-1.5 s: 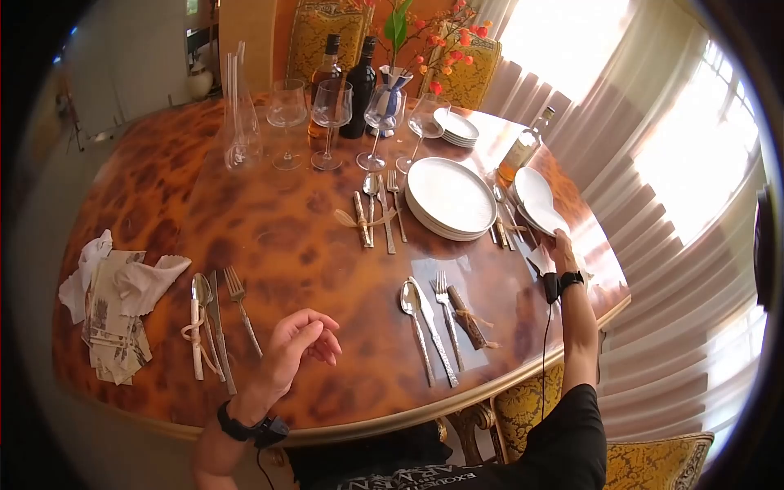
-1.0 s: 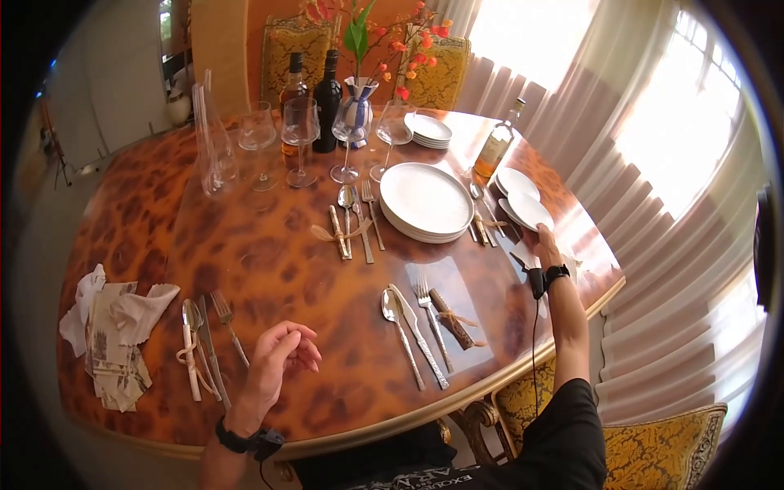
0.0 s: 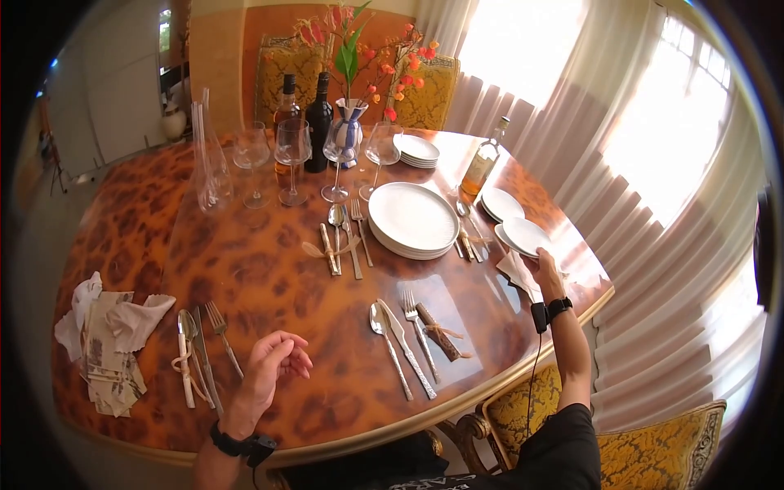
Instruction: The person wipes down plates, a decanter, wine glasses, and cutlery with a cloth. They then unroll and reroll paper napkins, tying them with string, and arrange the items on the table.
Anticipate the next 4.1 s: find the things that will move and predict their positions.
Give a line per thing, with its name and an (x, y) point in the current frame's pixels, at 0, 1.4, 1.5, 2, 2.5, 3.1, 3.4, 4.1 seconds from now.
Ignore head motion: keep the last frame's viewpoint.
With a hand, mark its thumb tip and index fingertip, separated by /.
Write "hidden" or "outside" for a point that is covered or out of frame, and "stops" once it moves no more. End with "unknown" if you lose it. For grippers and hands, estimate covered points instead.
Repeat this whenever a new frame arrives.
small white plate: (526, 236) (415, 211) (415, 211) (415, 211) (421, 211) (431, 213) (450, 224) (450, 224)
stack of small white plates: (501, 205) (501, 205) (501, 205) (509, 205) (512, 208) (523, 218) (535, 215) (454, 199)
left hand: (288, 340)/(303, 346) (285, 338)/(298, 342) (284, 333)/(297, 337) (374, 239)/(371, 240) (393, 219)/(387, 235) (398, 213)/(379, 229) (445, 185)/(429, 193) (409, 181)/(406, 189)
right hand: (537, 246)/(531, 244) (455, 202)/(462, 209) (490, 193)/(492, 204) (522, 219)/(518, 224) (519, 222)/(514, 224) (527, 228)/(522, 226) (538, 226)/(532, 225) (473, 207)/(465, 210)

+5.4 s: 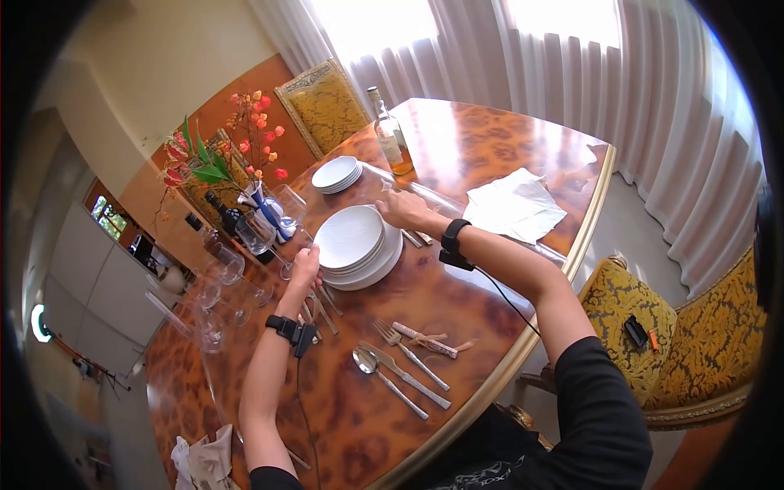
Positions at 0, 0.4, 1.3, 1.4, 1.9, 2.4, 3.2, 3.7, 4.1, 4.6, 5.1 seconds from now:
stack of small white plates: (349, 238) (349, 238) (370, 195) (391, 177) (444, 168) (442, 151) (444, 157) stops
stack of large white plates: (364, 257) (361, 256) (383, 216) (403, 199) (453, 188) (447, 177) stops
cutlery set with tied napkin roll: (415, 224) (415, 224) (415, 224) (415, 224) (415, 224) (415, 224) (415, 224) (415, 224) (408, 223) (403, 223) (402, 214)
left hand: (315, 243)/(318, 258) (324, 247)/(325, 260) (343, 196)/(350, 212) (366, 177)/(367, 193) (421, 167)/(419, 180) (418, 162)/(416, 176) (366, 213)/(369, 221) (290, 326)/(301, 324) (276, 329)/(289, 324) (260, 403)/(273, 396) (258, 410)/(271, 404)
right hand: (378, 203)/(393, 203) (374, 214)/(398, 226) (404, 176)/(413, 187) (424, 157)/(429, 173) (469, 152)/(473, 162) (462, 145)/(471, 161) (461, 159)/(472, 165) (459, 159)/(469, 157) (398, 220)/(411, 208) (397, 234)/(404, 215) (407, 223)/(405, 216)

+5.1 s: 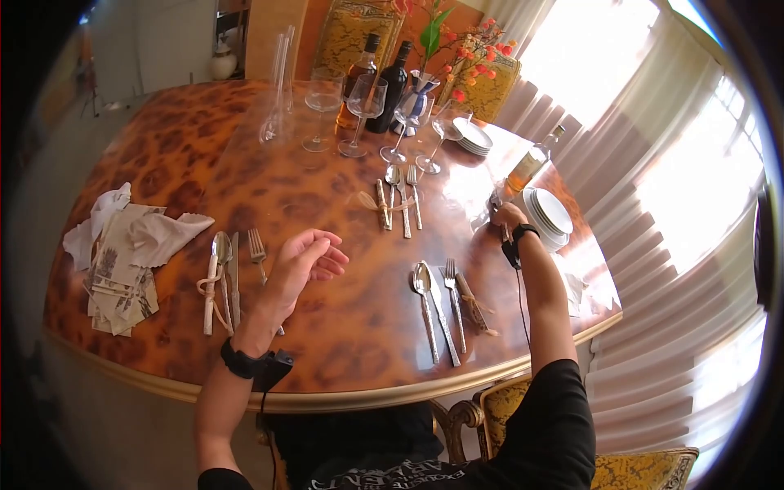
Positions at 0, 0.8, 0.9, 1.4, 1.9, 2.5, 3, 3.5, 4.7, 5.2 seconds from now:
cutlery set with tied napkin roll: (497, 211) (491, 207) (491, 205) (543, 272) (531, 289) (531, 282) (524, 294) (527, 309) stops
spoon, knife and fork set: (439, 310) (439, 310) (439, 310) (439, 310) (439, 310) (439, 310) (439, 310) (438, 311) (432, 280) (541, 294)
spoon, knife and fork set: (238, 273) (238, 273) (238, 273) (238, 273) (238, 273) (238, 273) (238, 273) (238, 273) (250, 293) (253, 285)
left hand: (326, 238)/(337, 243) (323, 246)/(335, 253) (323, 245)/(334, 253) (332, 251)/(342, 260) (332, 255)/(344, 264) (331, 253)/(342, 264) (338, 260)/(349, 267) (440, 295)/(429, 291) (271, 280)/(249, 253) (269, 282)/(253, 248)
right hand: (498, 220)/(498, 214) (493, 213)/(497, 215) (495, 212)/(498, 215) (546, 285)/(548, 286) (531, 301)/(539, 296) (534, 298)/(538, 291) (520, 301)/(534, 281) (437, 315)/(471, 280) (449, 306)/(453, 279) (547, 299)/(548, 281)

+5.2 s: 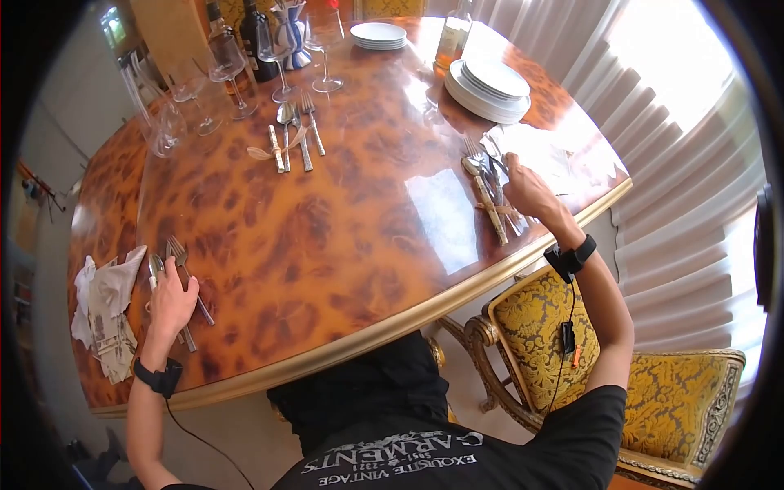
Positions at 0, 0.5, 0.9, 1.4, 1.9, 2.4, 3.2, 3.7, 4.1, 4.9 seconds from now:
spoon, knife and fork set: (505, 178) (492, 170) (485, 170) (490, 172) (503, 177) (503, 177) hidden hidden hidden hidden
spoon, knife and fork set: (181, 288) (178, 295) (178, 294) (173, 296) (163, 292) (225, 203) (467, 167) (461, 172) stops
cream napkin roll with string: hidden (164, 324) (164, 329) (166, 330) (183, 294) (210, 245) (462, 209) (445, 208) (432, 200) hidden
thick printed napkin roll with string: hidden hidden hidden hidden (510, 199) (513, 205) (507, 200) (503, 198) (511, 174) (510, 162)
left hand: (190, 279)/(169, 256) (185, 283)/(158, 258) (185, 296)/(146, 266) (177, 291)/(159, 249) (171, 293)/(150, 253) (235, 190)/(233, 148) (486, 174)/(456, 131) (461, 162)/(442, 137) (428, 147)/(426, 145) (472, 167)/(459, 170)
right hand: (514, 182)/(509, 159) (502, 189)/(496, 160) (495, 189)/(490, 160) (486, 187)/(497, 171) (525, 178)/(524, 175) (537, 174)/(530, 171) (517, 179)/(518, 175) (507, 191)/(513, 180) (516, 181)/(517, 177) (516, 166)/(519, 159)

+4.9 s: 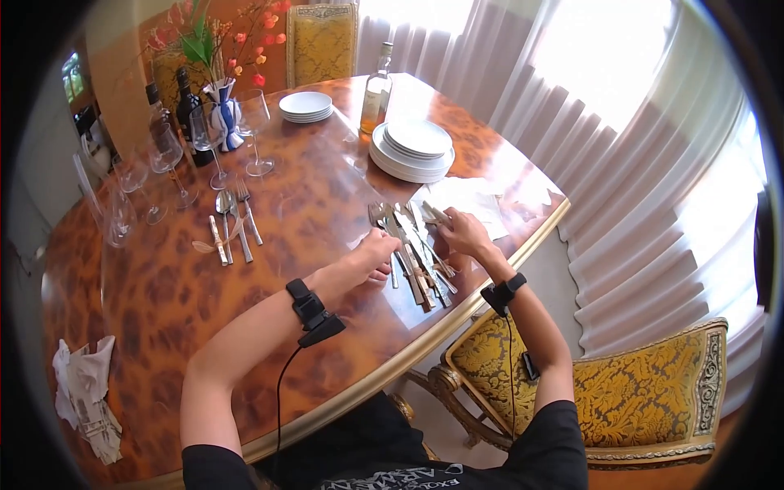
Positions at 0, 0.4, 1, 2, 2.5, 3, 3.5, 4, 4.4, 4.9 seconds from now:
spoon, knife and fork set: (239, 222) (239, 222) (235, 217) (238, 205) (242, 206) (334, 189) (413, 228) (415, 231) (416, 237) hidden
slim printed napkin roll with ribbon: (218, 240) (218, 240) hidden hidden hidden hidden (431, 250) (431, 254) (450, 248) (358, 306)
left hand: (398, 239)/(388, 241) (394, 246)/(391, 242) (221, 209)/(226, 218) (233, 204)/(237, 208) (234, 220)/(242, 217) (181, 301)/(191, 298) (182, 314)/(193, 312) (179, 323)/(190, 322) (182, 324)/(193, 323) (268, 328)/(281, 323)
right hand: (443, 226)/(446, 217) (416, 220)/(425, 204) (219, 237)/(248, 209) (228, 233)/(236, 222) (247, 228)/(254, 216) (349, 210)/(351, 200) (423, 227)/(427, 223) (413, 228)/(429, 230) (438, 223)/(446, 225) (354, 228)/(338, 246)

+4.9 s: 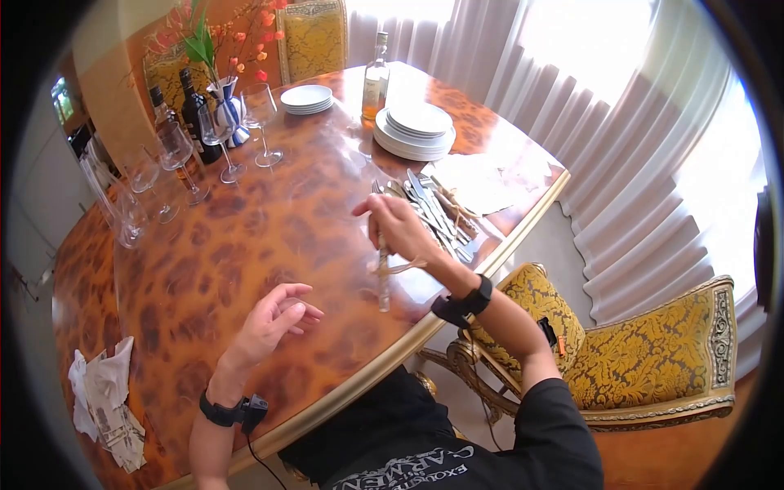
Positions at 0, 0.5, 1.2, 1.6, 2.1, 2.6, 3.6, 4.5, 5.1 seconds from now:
slim printed napkin roll with ribbon: (383, 269) (274, 277) (239, 300) (264, 302) (257, 294) (252, 285) (255, 283) (246, 282) (251, 287)
left hand: (297, 299)/(309, 295) (268, 285)/(276, 287) (244, 291)/(238, 288) (243, 288)/(240, 288) (252, 289)/(257, 276) (261, 303)/(257, 280) (252, 299)/(260, 279) (249, 291)/(244, 270) (247, 299)/(259, 289)
right hand: (373, 197)/(358, 217) (272, 244)/(284, 252) (262, 284)/(258, 277) (257, 303)/(260, 297) (250, 278)/(267, 282) (265, 289)/(264, 283) (268, 289)/(268, 284) (257, 287)/(265, 282) (269, 292)/(272, 285)

